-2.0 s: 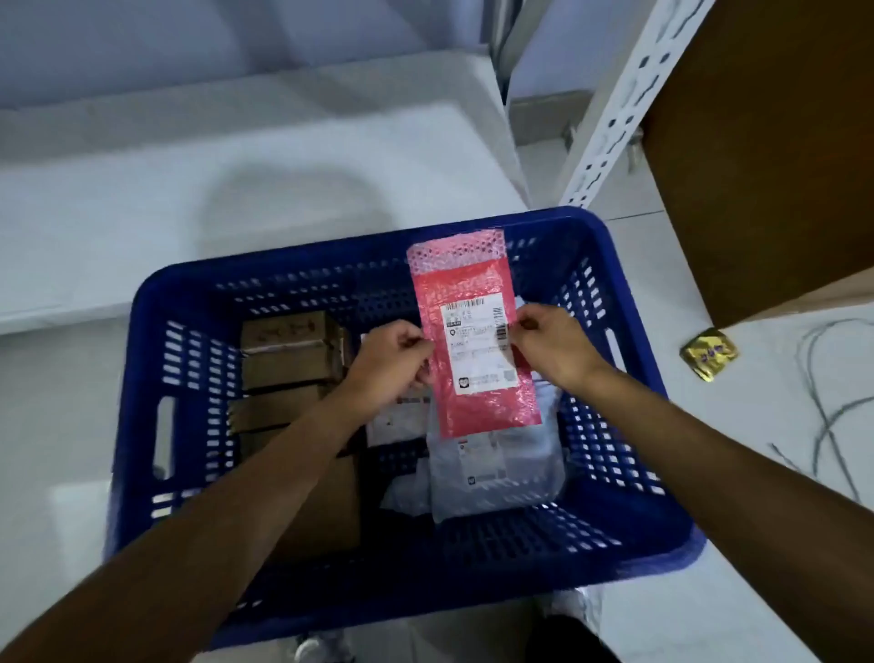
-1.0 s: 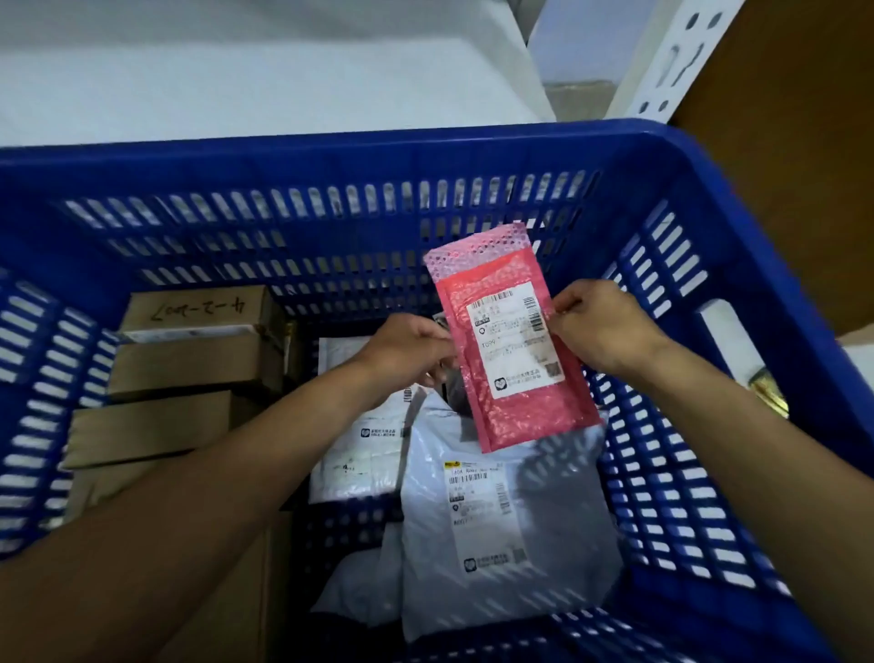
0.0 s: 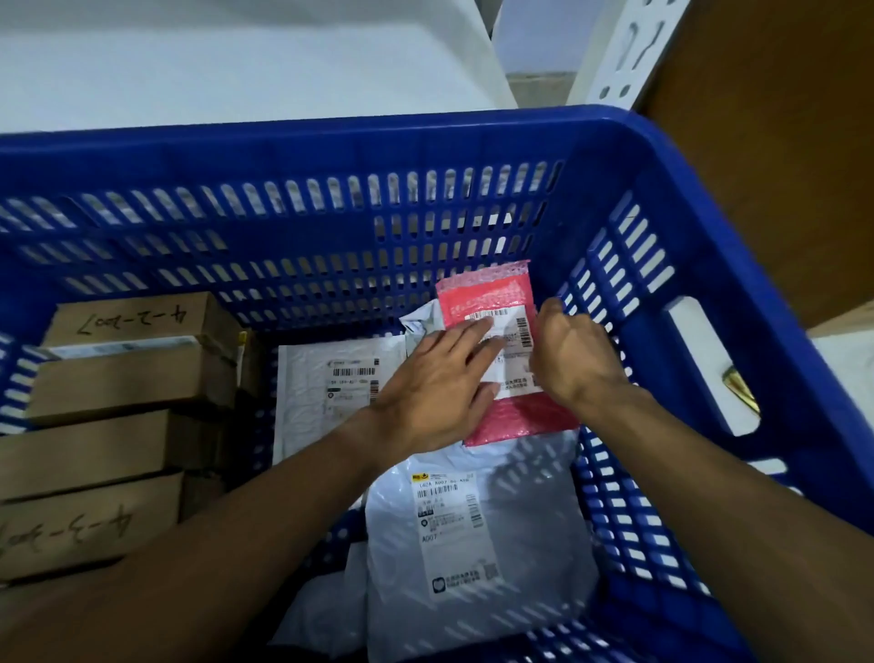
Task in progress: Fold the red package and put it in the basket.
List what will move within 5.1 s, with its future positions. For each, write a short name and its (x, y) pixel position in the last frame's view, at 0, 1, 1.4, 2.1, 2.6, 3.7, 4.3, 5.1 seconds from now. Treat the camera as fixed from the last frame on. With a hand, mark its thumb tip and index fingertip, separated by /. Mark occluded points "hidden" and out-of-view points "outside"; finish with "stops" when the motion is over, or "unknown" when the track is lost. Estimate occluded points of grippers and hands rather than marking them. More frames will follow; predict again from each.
left hand: (493, 382)/(494, 336) (491, 407)/(479, 332) (501, 416)/(496, 351) (511, 443)/(499, 353) stops
right hand: (552, 343)/(547, 327) (484, 398)/(491, 379) (500, 400)/(509, 399) (511, 439)/(509, 404) (478, 373)/(484, 337) (495, 341)/(498, 276) (490, 359)/(490, 301) (497, 408)/(509, 400)

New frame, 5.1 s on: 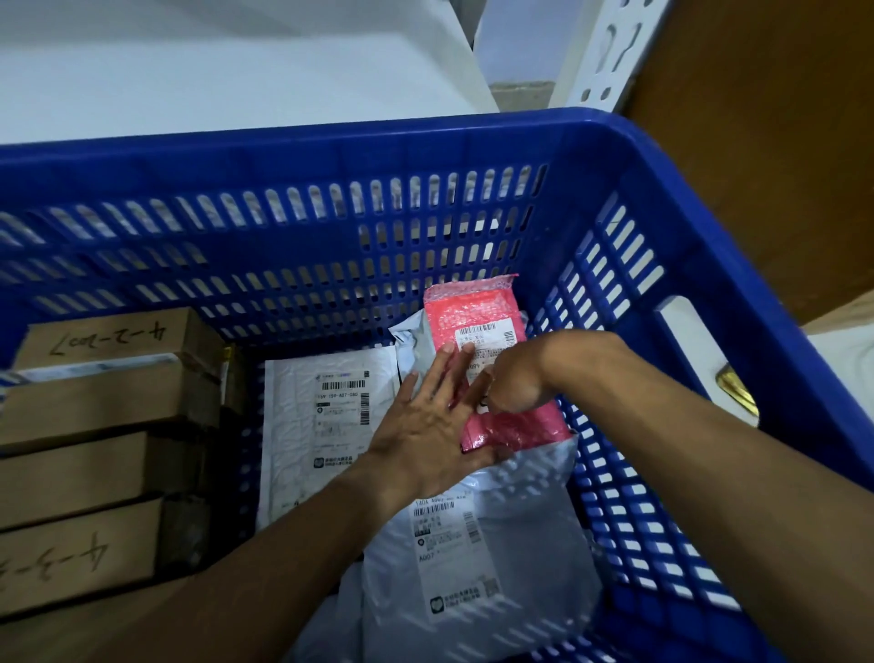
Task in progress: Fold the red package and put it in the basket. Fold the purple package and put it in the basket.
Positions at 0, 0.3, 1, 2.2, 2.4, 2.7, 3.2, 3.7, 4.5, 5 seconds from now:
red bubble mailer package: (490, 358) (490, 358) (489, 359) (496, 311) (496, 311) (496, 311) (496, 311) hidden hidden hidden
left hand: (509, 451)/(489, 361) (508, 452)/(483, 365) (496, 427)/(464, 351) (223, 95)/(269, 126) unknown
right hand: (490, 418)/(503, 410) (479, 427)/(493, 416) (473, 410)/(486, 395) (440, 97)/(409, 156) unknown

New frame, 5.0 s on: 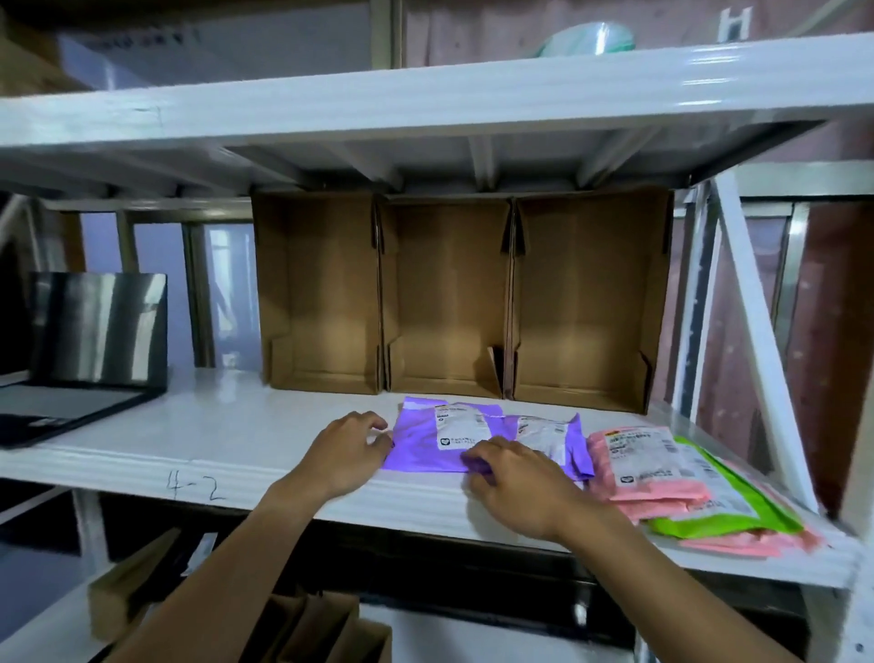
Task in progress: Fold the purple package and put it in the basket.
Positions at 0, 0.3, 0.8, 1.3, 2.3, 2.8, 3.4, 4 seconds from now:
purple mailer package: (448, 435) (442, 428) (412, 446) (432, 451) (427, 450) (430, 452) (434, 454) (441, 452)
left hand: (388, 432)/(387, 426) (406, 440)/(413, 426) (389, 455)/(356, 478) (436, 430)/(440, 422) (415, 428)/(422, 417) (427, 432)/(432, 414) (422, 435)/(410, 421) (416, 435)/(407, 430)
right hand: (468, 473)/(462, 454) (424, 468)/(420, 459) (427, 471)/(428, 483) (437, 439)/(438, 442) (433, 429)/(424, 412) (426, 429)/(435, 417) (444, 442)/(452, 427) (436, 435)/(447, 442)

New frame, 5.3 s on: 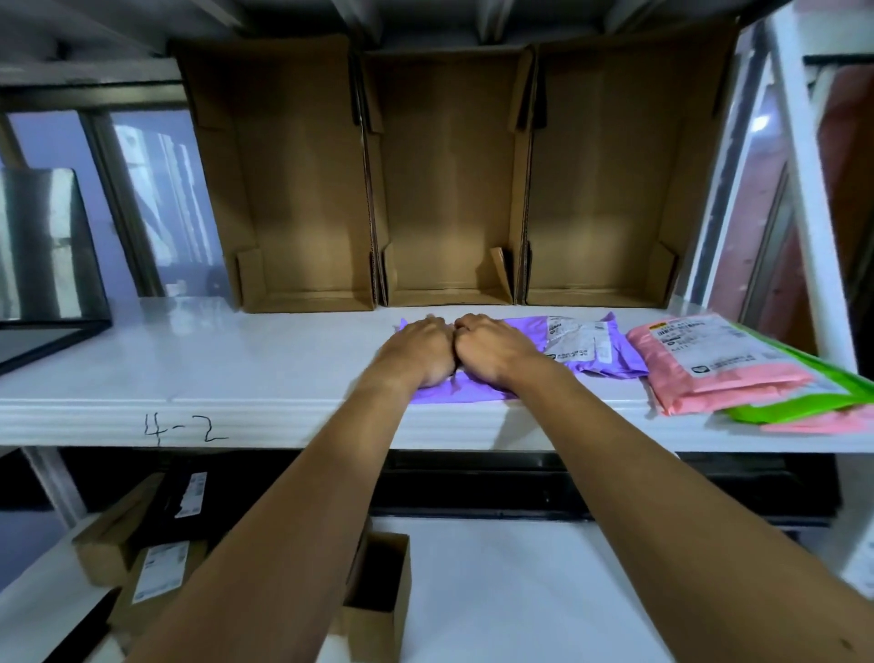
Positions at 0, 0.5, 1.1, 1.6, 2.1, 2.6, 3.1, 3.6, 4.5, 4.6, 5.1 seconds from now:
left hand: (448, 347)/(453, 335) (463, 345)/(457, 334) (449, 343)/(450, 331) (445, 334)/(424, 322) (430, 342)/(426, 322) (452, 349)/(456, 331) (449, 355)/(444, 334) (446, 361)/(427, 336) (409, 354)/(379, 337) (415, 363)/(387, 350) (412, 365)/(399, 338)
right hand: (471, 334)/(463, 339) (459, 312)/(448, 322) (464, 331)/(453, 330) (463, 330)/(457, 327) (451, 344)/(455, 337) (460, 336)/(455, 328) (457, 349)/(466, 329) (461, 362)/(471, 332) (502, 310)/(511, 314) (499, 332)/(516, 316) (478, 348)/(504, 322)

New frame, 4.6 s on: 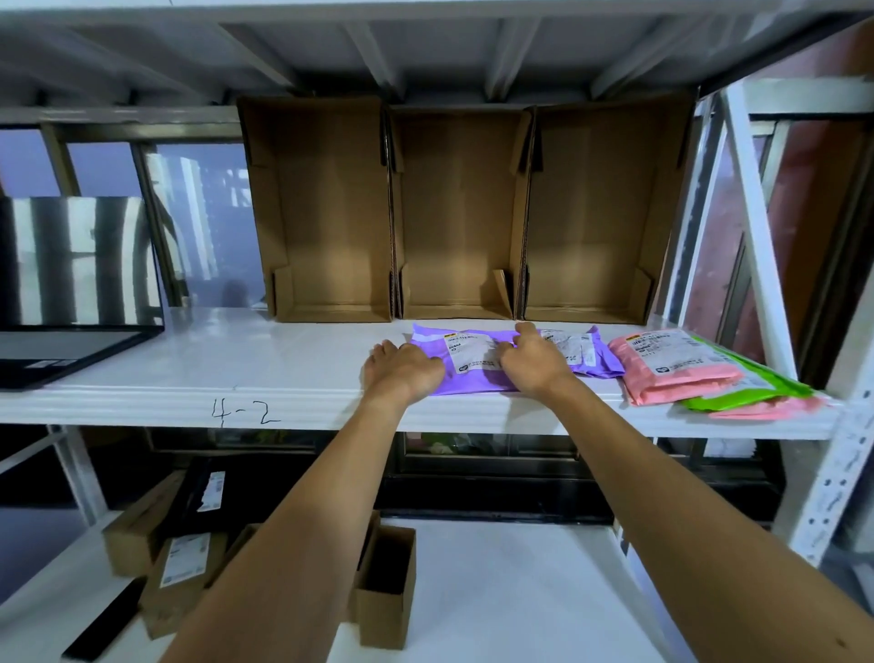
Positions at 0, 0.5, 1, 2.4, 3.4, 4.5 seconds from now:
purple mailer package: (468, 360) (466, 361) (461, 363) (456, 378) (493, 413) (573, 654)
left hand: (433, 363)/(407, 353) (431, 364)/(418, 343) (433, 350)/(413, 338) (386, 357)/(389, 329) (439, 432)/(455, 430) (512, 652)/(527, 651)
right hand: (503, 339)/(516, 326) (485, 351)/(506, 332) (462, 353)/(473, 342) (483, 333)/(511, 322) (530, 361)/(517, 360) outside/(607, 653)

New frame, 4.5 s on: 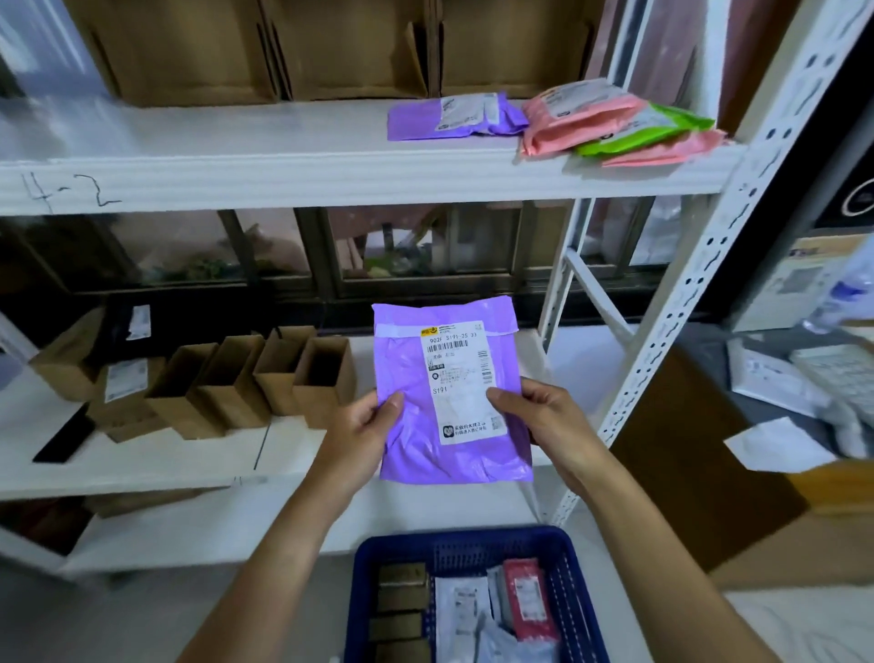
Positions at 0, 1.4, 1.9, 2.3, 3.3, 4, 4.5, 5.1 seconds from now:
purple mailer package: (451, 391) (521, 559) (526, 592) (525, 613) (530, 596) (523, 596) stops
left hand: (399, 395)/(414, 395) (474, 560)/(491, 549) (489, 589)/(496, 584) (492, 611)/(495, 607) (505, 593)/(505, 591) (498, 592)/(497, 593) (505, 594)/(503, 600) (504, 584)/(500, 578)
right hand: (492, 395)/(480, 387) (550, 589)/(544, 584) (556, 611)/(549, 609) (554, 624)/(546, 618) (550, 604)/(543, 602) (541, 599)/(536, 603) (539, 597)/(544, 576) (527, 595)/(524, 573)

